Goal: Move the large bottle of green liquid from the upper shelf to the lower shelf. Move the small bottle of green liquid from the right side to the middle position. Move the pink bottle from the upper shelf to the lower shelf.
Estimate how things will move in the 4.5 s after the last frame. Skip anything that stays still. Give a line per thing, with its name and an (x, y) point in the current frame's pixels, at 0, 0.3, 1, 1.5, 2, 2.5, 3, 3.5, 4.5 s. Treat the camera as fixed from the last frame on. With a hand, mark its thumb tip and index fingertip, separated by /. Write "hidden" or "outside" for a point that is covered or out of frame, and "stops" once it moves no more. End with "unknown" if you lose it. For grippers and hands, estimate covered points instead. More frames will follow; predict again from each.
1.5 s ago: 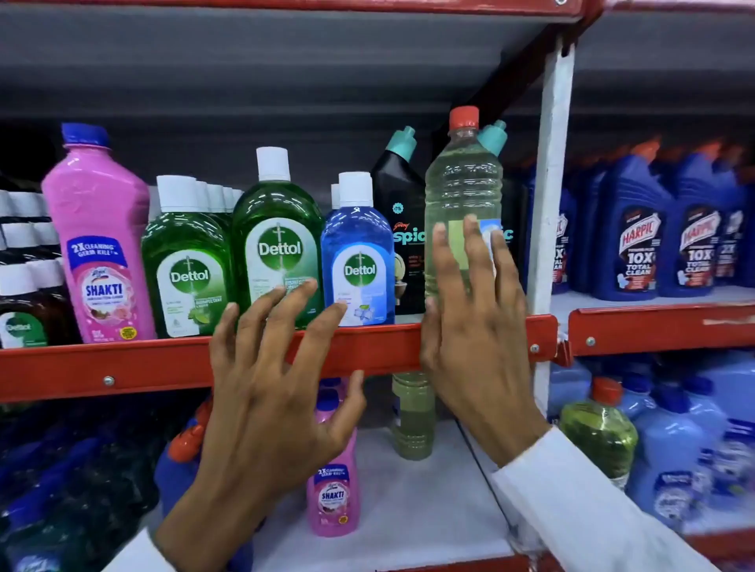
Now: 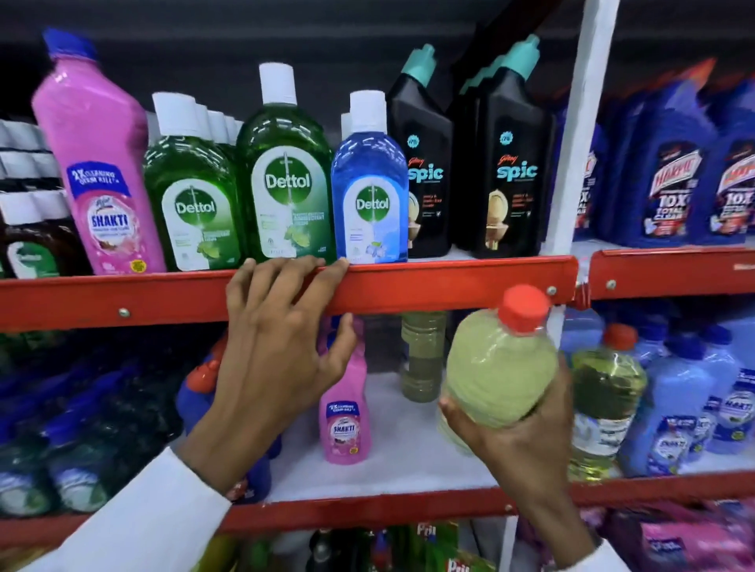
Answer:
pale green liquid bottle with red cap: (499, 370) (453, 381) (433, 374) (426, 367) stops
yellow-green liquid bottle with red cap: (604, 405) (604, 405) (604, 405) (604, 405) (597, 399) (641, 402) (461, 396) (444, 403) (444, 403)
left hand: (346, 317)/(336, 264) (342, 313)/(334, 263) (348, 313)/(334, 263) (370, 319)/(335, 268) (371, 319)/(335, 268) (375, 317)/(339, 266) (363, 326)/(341, 267) (353, 335)/(335, 266) (183, 350)/(154, 293)
right hand: (445, 405)/(518, 335) (416, 402)/(467, 361) (398, 385)/(463, 343) (558, 417)/(627, 397) (556, 413)/(619, 392) (553, 412)/(662, 384) (427, 423)/(477, 383) (418, 415)/(494, 369) (37, 155)/(63, 25)

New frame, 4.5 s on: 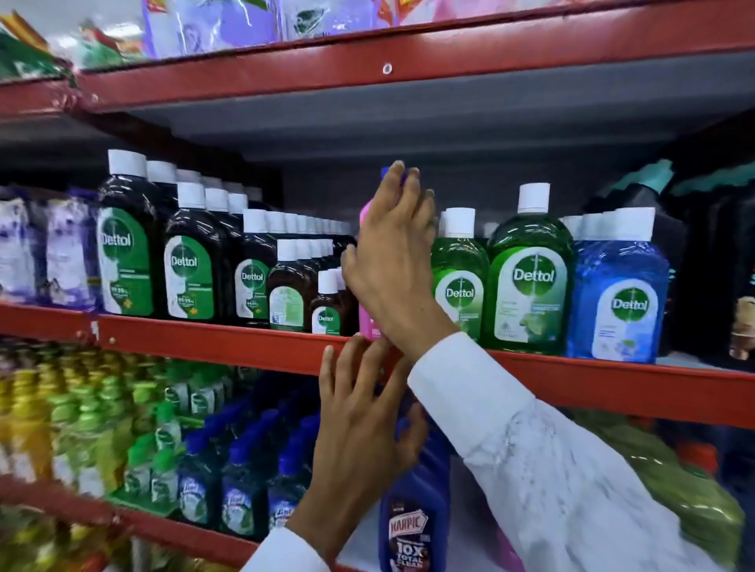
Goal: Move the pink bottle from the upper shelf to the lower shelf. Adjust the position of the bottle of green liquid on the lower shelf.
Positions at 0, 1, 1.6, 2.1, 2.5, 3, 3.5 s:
pink Shakti bottle with blue cap: (370, 265) (577, 441) (544, 521) (545, 527) (531, 521) (534, 522) (530, 517)
left hand: (418, 414)/(410, 360) (424, 403)/(414, 342) (422, 394)/(411, 338) (442, 445)/(421, 404) outside/(500, 550) outside/(506, 555) outside
right hand: (351, 247)/(399, 165) (517, 417)/(593, 307) (513, 494)/(553, 443) (508, 538)/(562, 462) outside/(557, 558) outside/(549, 565) outside

